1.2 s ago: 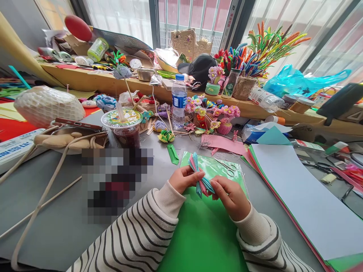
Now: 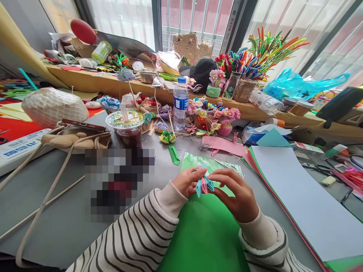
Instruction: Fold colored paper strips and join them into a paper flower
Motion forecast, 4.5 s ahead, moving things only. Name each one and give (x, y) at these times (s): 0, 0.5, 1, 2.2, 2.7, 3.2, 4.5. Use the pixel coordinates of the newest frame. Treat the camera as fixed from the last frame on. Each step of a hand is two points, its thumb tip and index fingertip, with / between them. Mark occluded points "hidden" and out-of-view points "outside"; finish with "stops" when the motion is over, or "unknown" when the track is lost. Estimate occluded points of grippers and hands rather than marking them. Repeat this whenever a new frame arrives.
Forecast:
blue and pink folded paper bundle: (204, 184) (211, 173) (208, 185) (207, 193) (206, 192) stops
left hand: (208, 169)/(208, 173) (216, 183)/(215, 176) (218, 185)/(211, 171) (216, 188)/(208, 175) (216, 189)/(205, 180) (216, 187)/(206, 178) (215, 184)/(204, 177)
right hand: (213, 187)/(207, 179) (216, 173)/(214, 175) (215, 177)/(219, 179) (214, 178)/(219, 182) (212, 177)/(216, 180) (214, 175)/(221, 180) (211, 173)/(217, 178)

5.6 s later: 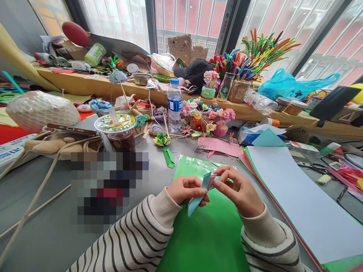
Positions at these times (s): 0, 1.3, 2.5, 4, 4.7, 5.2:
blue and pink folded paper bundle: (201, 190) (205, 178) (204, 175) (206, 182) (205, 177) (202, 182)
left hand: (207, 192)/(202, 192) (205, 184)/(208, 177) (200, 176)/(204, 184) (204, 187)/(206, 189) (202, 182)/(204, 185) (205, 189)/(206, 186)
right hand: (216, 182)/(223, 189) (212, 180)/(216, 183) (215, 175)/(215, 185) (212, 188)/(211, 190) (214, 184)/(210, 182) (210, 185)/(212, 185)

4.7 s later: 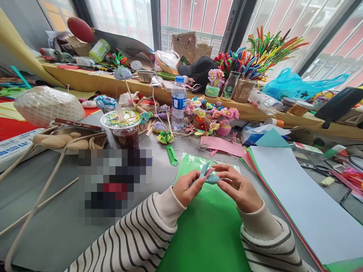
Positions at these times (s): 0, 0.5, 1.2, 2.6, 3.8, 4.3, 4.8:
left hand: (205, 179)/(207, 183) (209, 186)/(209, 184) (207, 188)/(211, 182) (207, 184)/(208, 179) (209, 183)/(209, 180) (204, 175)/(202, 161) (203, 172)/(203, 171)
right hand: (218, 182)/(214, 180) (214, 183)/(215, 183) (210, 184)/(211, 182) (212, 178)/(215, 180) (216, 181)/(215, 183) (222, 173)/(217, 173) (221, 178)/(220, 170)

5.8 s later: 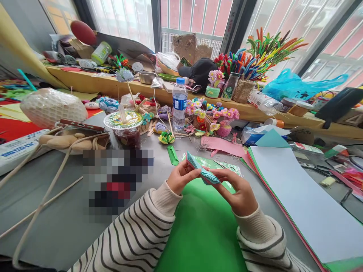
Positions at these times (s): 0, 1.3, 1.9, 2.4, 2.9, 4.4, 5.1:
left hand: (202, 170)/(201, 166) (210, 186)/(214, 171) (211, 183)/(215, 171) (205, 174)/(208, 190) (205, 174)/(202, 194) (204, 176)/(211, 172) (204, 178)/(210, 175)
right hand: (215, 184)/(209, 172) (214, 185)/(207, 179) (210, 183)/(206, 180) (210, 186)/(204, 186) (206, 184)/(204, 184) (211, 184)/(208, 177) (213, 183)/(208, 176)

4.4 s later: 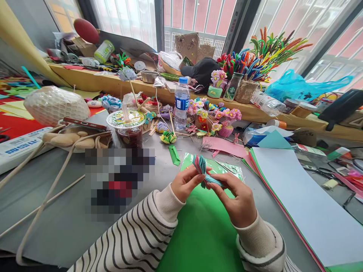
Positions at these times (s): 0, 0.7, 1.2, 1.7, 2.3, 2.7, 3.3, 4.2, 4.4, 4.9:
left hand: (206, 176)/(214, 172) (207, 178)/(212, 175) (209, 182)/(213, 178) (208, 177)/(207, 172) (207, 178)/(209, 177) (209, 180)/(207, 180) (204, 172)/(202, 178) (206, 174)/(201, 178) (207, 176)/(204, 181) (201, 168)/(200, 173)
right hand: (213, 185)/(210, 178) (215, 183)/(210, 177) (214, 182)/(210, 177) (214, 181)/(209, 173) (216, 189)/(212, 184) (215, 188)/(212, 190) (212, 182)/(208, 188) (213, 188)/(207, 190) (214, 189)/(207, 192) (215, 186)/(208, 177)

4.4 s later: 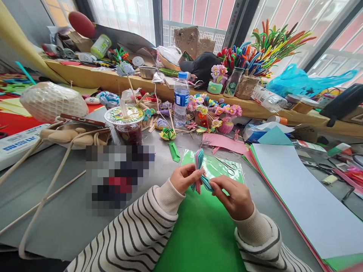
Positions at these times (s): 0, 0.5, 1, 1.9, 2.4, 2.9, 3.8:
blue and pink folded paper bundle: (200, 173) (197, 172) (208, 176) (204, 176) (205, 176) (204, 173) (207, 172)
left hand: (206, 171)/(204, 177) (201, 164)/(200, 169) (202, 165)/(205, 161) (212, 178)/(208, 179) (212, 179)/(209, 178) unknown
right hand: (213, 185)/(207, 188) (215, 182)/(208, 173) (220, 178)/(215, 171) (216, 169)/(215, 168) (217, 172)/(218, 167) (217, 172)/(217, 166) (219, 172)/(222, 169)

